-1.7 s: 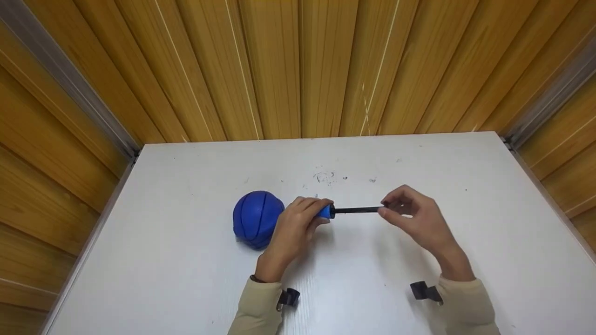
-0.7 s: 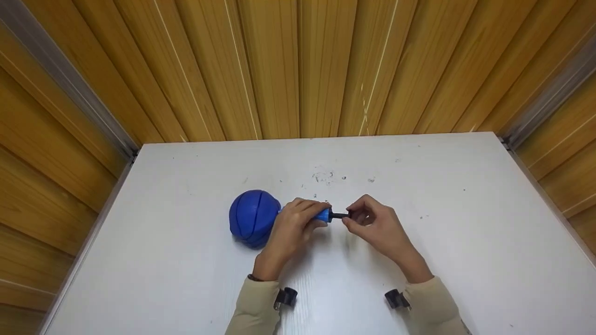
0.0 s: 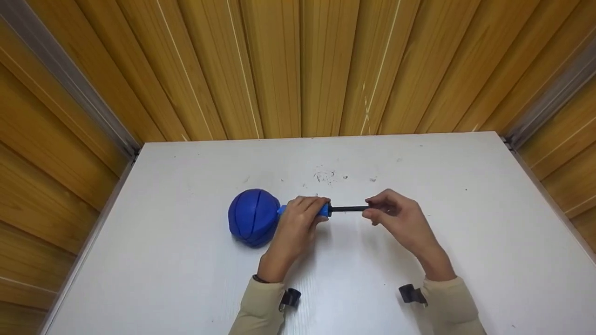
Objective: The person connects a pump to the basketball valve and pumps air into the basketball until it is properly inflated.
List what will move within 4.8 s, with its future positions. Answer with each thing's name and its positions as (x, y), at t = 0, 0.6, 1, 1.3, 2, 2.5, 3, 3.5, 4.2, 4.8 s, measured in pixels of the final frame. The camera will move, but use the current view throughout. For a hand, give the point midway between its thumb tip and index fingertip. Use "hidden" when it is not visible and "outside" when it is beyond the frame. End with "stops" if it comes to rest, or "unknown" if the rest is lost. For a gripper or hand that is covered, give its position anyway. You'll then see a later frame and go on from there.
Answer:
left hand: (334, 212) (336, 215) (333, 211) (335, 212) (335, 215) (336, 213) (339, 216) (334, 212) (344, 218) (337, 212)
right hand: (369, 212) (350, 218) (387, 210) (368, 213) (356, 217) (382, 214) (348, 218) (386, 212) (352, 218) (390, 212)

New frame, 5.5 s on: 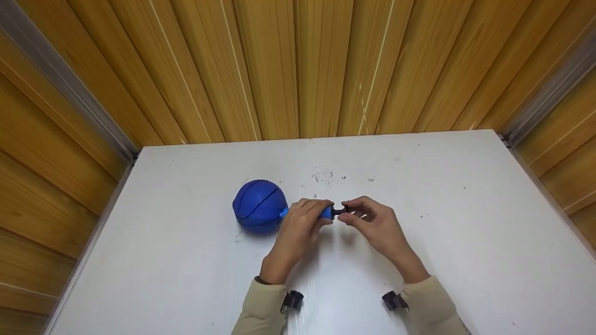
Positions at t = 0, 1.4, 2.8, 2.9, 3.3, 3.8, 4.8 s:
right hand: (346, 215) (351, 214) (371, 211) (384, 207) (374, 207) (351, 217) (357, 215)

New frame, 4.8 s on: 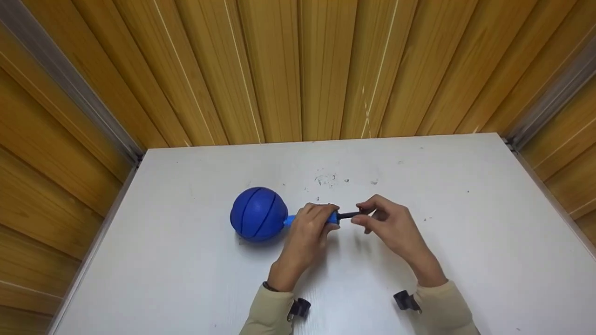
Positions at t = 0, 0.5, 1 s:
right hand: (360, 218) (368, 215) (374, 213)

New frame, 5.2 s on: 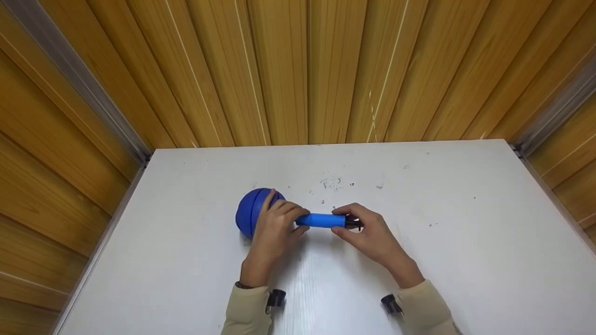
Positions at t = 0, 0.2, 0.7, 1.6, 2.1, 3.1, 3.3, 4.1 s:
blue hand pump with black plunger: (326, 221) (326, 221) (327, 219) (326, 220) (327, 220) (330, 219) (332, 219) (368, 200)
left hand: (315, 222) (314, 223) (301, 219) (298, 217) (297, 217) (296, 217) (296, 217) (290, 215)
right hand: (337, 226) (330, 227) (333, 225) (333, 226) (334, 226) (338, 226) (339, 225) (379, 205)

